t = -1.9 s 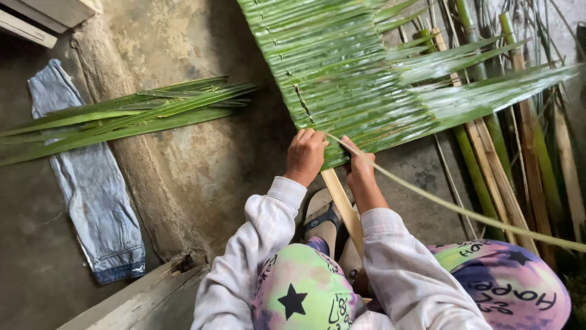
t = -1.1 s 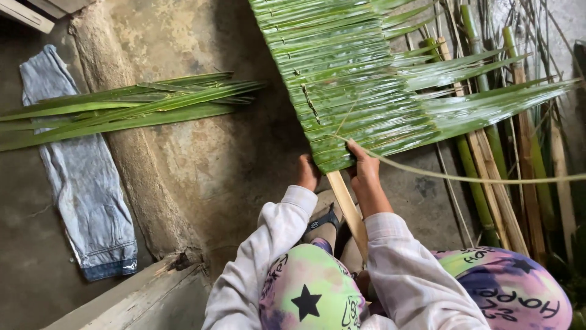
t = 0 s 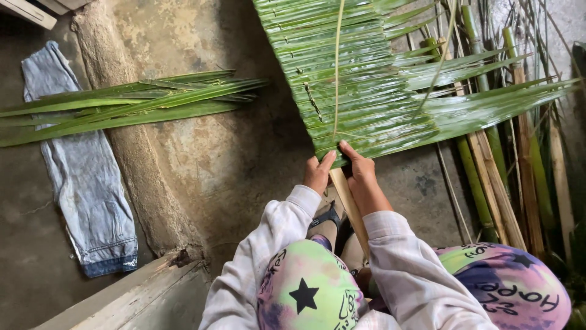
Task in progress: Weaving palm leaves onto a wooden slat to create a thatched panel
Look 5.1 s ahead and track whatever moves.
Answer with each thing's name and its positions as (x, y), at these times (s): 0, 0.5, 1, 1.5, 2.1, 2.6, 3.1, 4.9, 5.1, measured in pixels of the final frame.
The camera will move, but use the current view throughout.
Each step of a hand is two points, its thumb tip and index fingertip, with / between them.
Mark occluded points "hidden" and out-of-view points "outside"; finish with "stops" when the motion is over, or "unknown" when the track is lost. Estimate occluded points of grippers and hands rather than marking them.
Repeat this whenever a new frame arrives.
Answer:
long thin stitching strip: (341, 23) (335, 26) (342, 24) (355, 30) (355, 35) (350, 34) (336, 31) outside (199, 70)
left hand: (335, 149)/(335, 150) (340, 181)/(338, 175) (310, 188)/(313, 182) (318, 171)/(320, 173) (326, 171)/(328, 170) (324, 171)/(328, 170) (339, 153)/(335, 149) outside outside

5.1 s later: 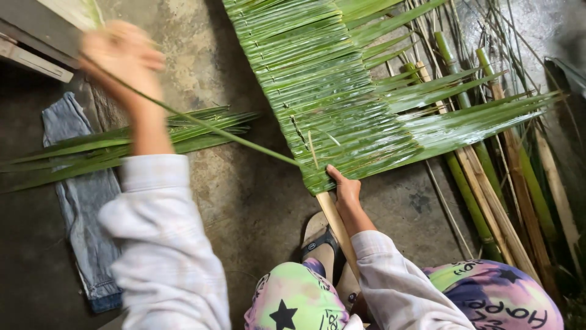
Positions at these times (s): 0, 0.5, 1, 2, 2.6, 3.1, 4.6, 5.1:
long thin stitching strip: (188, 117) (320, 111) (310, 119) (328, 237) (382, 215) (321, 195) (306, 85) (379, 93)
left hand: (102, 37)/(135, 46) (317, 134)/(310, 136) (313, 137)/(308, 136) (386, 283)/(384, 289) (335, 200)/(336, 202) (359, 206)/(360, 207) (338, 147)/(338, 146) (328, 148)/(325, 149)
right hand: (325, 164)/(332, 172) (326, 166)/(333, 173) (326, 165)/(334, 172) (328, 171)/(334, 177) (326, 171)/(332, 180) (326, 166)/(335, 179) (337, 166)/(343, 172) (338, 164)/(342, 173)

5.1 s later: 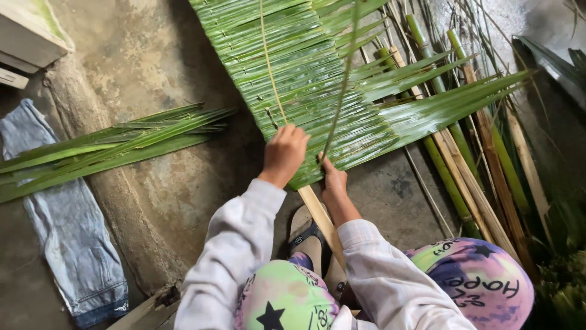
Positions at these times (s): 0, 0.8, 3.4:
palm thatch panel on wooden slat: (300, 87) (291, 76) (291, 76)
long thin stitching strip: (346, 78) (277, 210) (277, 210)
left hand: (303, 138)/(300, 139) outside/(282, 317) (219, 308)/(232, 272)
right hand: (316, 153)/(321, 161) (425, 176)/(410, 175) outside

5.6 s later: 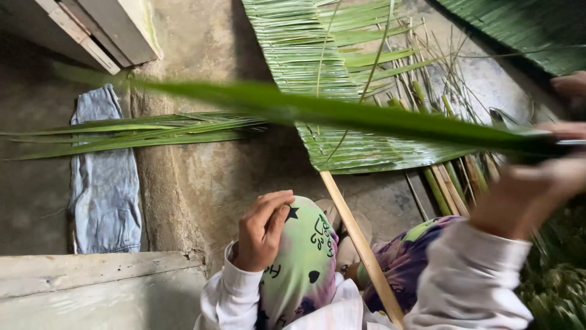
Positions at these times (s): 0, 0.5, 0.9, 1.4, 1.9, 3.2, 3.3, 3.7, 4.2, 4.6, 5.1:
palm thatch panel on wooden slat: (320, 87) (320, 87) (325, 98) (335, 99) stops
pair of long green palm leaves: (339, 114) (270, 207) (286, 193) (302, 196) (315, 195) (314, 188) stops
left hand: (285, 207)/(294, 199) (314, 212)/(312, 187) (304, 195)/(304, 184) (320, 196)/(321, 186) (316, 202)/(312, 190) (315, 179)/(312, 174) (315, 180)/(312, 176) (314, 180)/(309, 176) (313, 177)/(309, 173) (314, 180)/(310, 176) (312, 182)/(308, 177)
right hand: outside/(544, 126) (385, 168)/(381, 174) (343, 198)/(338, 199) (338, 200)/(335, 193) (348, 175)/(352, 176) (348, 175)/(348, 177) (348, 175)/(347, 178) (349, 172)/(349, 177) (353, 174)/(351, 179) (353, 173)/(351, 178) (347, 172)/(349, 177)

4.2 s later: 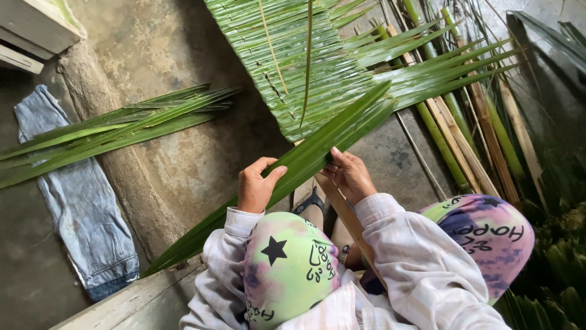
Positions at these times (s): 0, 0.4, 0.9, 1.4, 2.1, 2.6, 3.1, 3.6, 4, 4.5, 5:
pair of long green palm leaves: (286, 176) (286, 179) (288, 178) (270, 198) (267, 184) (271, 177) (274, 174) (273, 173) (275, 171) stops
left hand: (284, 168)/(279, 163) (286, 170)/(281, 165) (286, 170)/(281, 165) (297, 175)/(293, 167) (292, 161)/(288, 156) (293, 158)/(288, 152) (293, 157)/(284, 150) (296, 155)/(291, 147) (298, 154)/(292, 147) (297, 154)/(291, 148) (300, 158)/(282, 151)
right hand: (333, 149)/(332, 155) (332, 149)/(331, 155) (324, 152)/(327, 156) (331, 157)/(339, 160) (334, 146)/(342, 151) (328, 148)/(336, 154) (322, 148)/(328, 154) (321, 145)/(327, 151) (326, 145)/(331, 149) stops

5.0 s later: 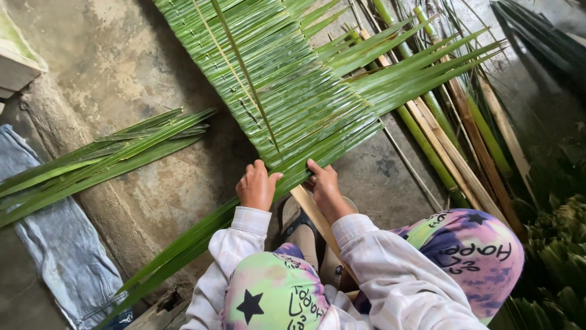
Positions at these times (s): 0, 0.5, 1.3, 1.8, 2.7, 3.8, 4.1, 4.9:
pair of long green palm leaves: (261, 191) (297, 172) (331, 153) (354, 137) (357, 138) (357, 138) (352, 148) (350, 141)
left hand: (282, 176)/(263, 171) (283, 174)/(270, 181) (294, 167)/(284, 170) (296, 166)/(286, 168) (298, 164)/(290, 168) (293, 167)/(287, 172) (286, 173)/(296, 181) (272, 165)/(280, 173)
right hand: (309, 160)/(313, 162) (310, 161)/(315, 163) (308, 160)/(311, 171) (354, 118)/(359, 133) (365, 119)/(356, 124) (355, 123)/(360, 132) (364, 131)/(369, 141) (361, 125)/(365, 134)

